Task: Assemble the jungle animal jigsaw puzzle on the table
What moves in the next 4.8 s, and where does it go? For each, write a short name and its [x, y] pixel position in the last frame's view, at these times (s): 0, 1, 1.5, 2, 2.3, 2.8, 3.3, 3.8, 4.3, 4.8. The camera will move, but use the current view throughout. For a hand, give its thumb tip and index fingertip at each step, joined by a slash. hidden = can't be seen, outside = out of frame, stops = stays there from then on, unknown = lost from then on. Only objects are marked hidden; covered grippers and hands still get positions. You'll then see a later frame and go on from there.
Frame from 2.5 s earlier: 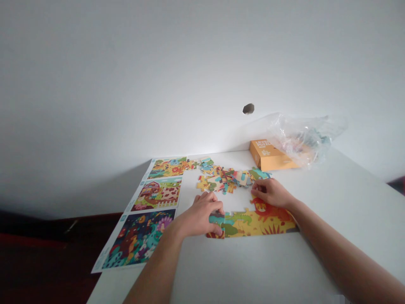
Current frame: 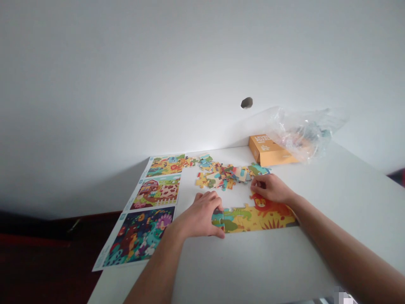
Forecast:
teal corner puzzle piece with red and yellow plant: [216, 220] [215, 225] [214, 222] [212, 223] [213, 223] [214, 223] [215, 223] [214, 224] [213, 224] [207, 220]
left hand: [227, 237]/[220, 214] [219, 193]/[219, 198] [218, 240]/[218, 215] [217, 238]/[216, 214] [218, 238]/[217, 214] [219, 221]/[217, 213] [220, 217]/[218, 212] [218, 221]/[215, 212] [212, 215]/[215, 212] [209, 218]/[211, 211]
right hand: [253, 188]/[255, 191] [240, 211]/[236, 201] [231, 237]/[225, 211] stops

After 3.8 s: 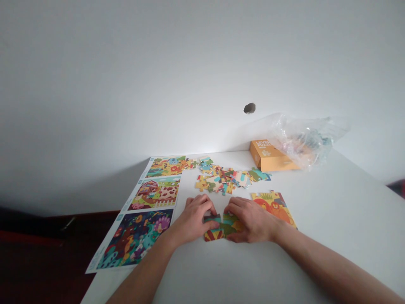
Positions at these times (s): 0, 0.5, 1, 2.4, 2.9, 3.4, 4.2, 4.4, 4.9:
teal corner puzzle piece with red and yellow plant: [213, 229] [211, 229] [205, 225] [200, 222] stops
left hand: [217, 225]/[214, 217] [211, 219]/[214, 216] [208, 222]/[210, 215] [209, 191]/[205, 176] [209, 192]/[210, 177] [209, 191]/[210, 177] [209, 190]/[209, 177] [209, 191]/[210, 178] [212, 191]/[214, 178]
right hand: [231, 240]/[228, 219] [231, 239]/[227, 216] [231, 240]/[226, 216] [243, 190]/[240, 188] [244, 190]/[241, 188] [247, 188]/[243, 185] [246, 181]/[243, 178] [239, 181]/[236, 173] [239, 183]/[239, 171]

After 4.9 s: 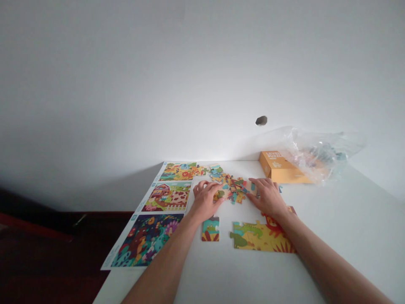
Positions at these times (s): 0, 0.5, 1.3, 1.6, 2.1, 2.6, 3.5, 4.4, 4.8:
left hand: [222, 198]/[225, 186] [222, 198]/[225, 186] [223, 199]/[228, 195] [221, 199]/[228, 195] [221, 199]/[222, 183] [220, 199]/[226, 190] [221, 202]/[234, 197] [227, 206]/[234, 198] [227, 206]/[233, 197]
right hand: [249, 193]/[250, 180] [250, 191]/[251, 180] [252, 186]/[255, 180] [254, 184]/[256, 179] [259, 186]/[256, 179] [250, 193]/[247, 183] [251, 196]/[249, 187] [272, 191]/[279, 185] [270, 187]/[275, 194]

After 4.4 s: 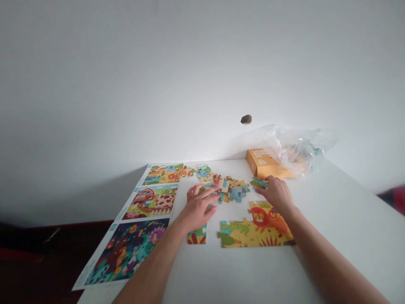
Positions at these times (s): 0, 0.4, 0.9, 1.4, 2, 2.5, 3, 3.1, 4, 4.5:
teal corner puzzle piece with red and yellow plant: [197, 235] [197, 235] [197, 235] [197, 235] [197, 235] [195, 231] [197, 228] [198, 228] [202, 223] hidden
teal puzzle piece with green bush: [259, 182] [256, 182] [227, 213] [221, 217] [212, 235] [211, 235] [209, 233] [206, 234] [213, 234] [213, 235]
left hand: [215, 207]/[221, 198] [214, 207]/[220, 197] [221, 205]/[224, 193] [218, 209]/[217, 209] [213, 220]/[211, 221] [197, 213]/[206, 213] [212, 238]/[214, 222] [212, 234]/[211, 221] [207, 237]/[211, 222] [219, 236]/[215, 224]
right hand: [258, 188]/[265, 182] [256, 185]/[261, 191] [230, 209]/[237, 219] [229, 205]/[233, 214] [227, 254]/[221, 219] [226, 253]/[222, 223] [226, 251]/[226, 223] stops

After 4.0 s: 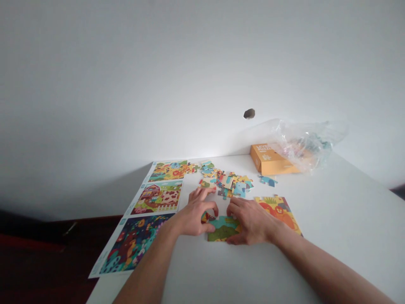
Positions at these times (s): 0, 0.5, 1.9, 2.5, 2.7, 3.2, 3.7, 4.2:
teal corner puzzle piece with red and yellow plant: [206, 218] hidden [195, 211] [196, 209] [196, 210] [199, 217] [200, 232] [200, 233]
left hand: [211, 231]/[215, 217] [223, 231]/[219, 220] [203, 209]/[193, 198] [203, 209]/[198, 195] [203, 210]/[194, 200] [206, 207]/[203, 206] [209, 223]/[208, 215] [210, 228]/[206, 219]
right hand: [229, 243]/[231, 218] [230, 245]/[232, 219] [230, 238]/[226, 230] [233, 239]/[235, 238] [232, 233]/[238, 232] [232, 231]/[238, 230] stops

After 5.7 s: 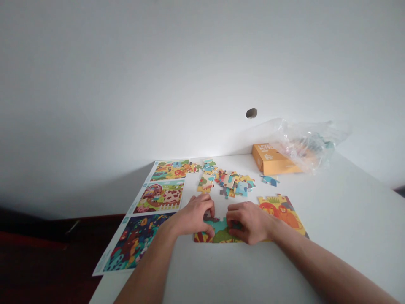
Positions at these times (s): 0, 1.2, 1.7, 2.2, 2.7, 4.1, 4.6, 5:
teal corner puzzle piece with red and yellow plant: [202, 233] [203, 233] [203, 232] [204, 231] [211, 234] [195, 254] [192, 257] [190, 259]
assembled puzzle section with orange lions: [272, 223] [272, 223] [272, 223] [270, 228] [264, 227] [259, 249] [254, 246] [251, 247]
teal puzzle piece with green bush: [221, 231] [221, 231] [221, 231] [225, 234] [229, 232] hidden [226, 253] [214, 256]
left hand: [218, 235]/[211, 218] [216, 236]/[214, 217] [210, 235]/[225, 211] [226, 266]/[220, 233] [211, 265]/[208, 235] [238, 250]/[234, 221] [217, 251]/[219, 224] [206, 207]/[201, 189]
right hand: [234, 233]/[234, 230] [233, 235]/[234, 229] [232, 235]/[224, 217] [248, 252]/[246, 220] [272, 234]/[274, 207] [262, 245]/[261, 217] [258, 241]/[255, 213] [250, 189]/[247, 186]

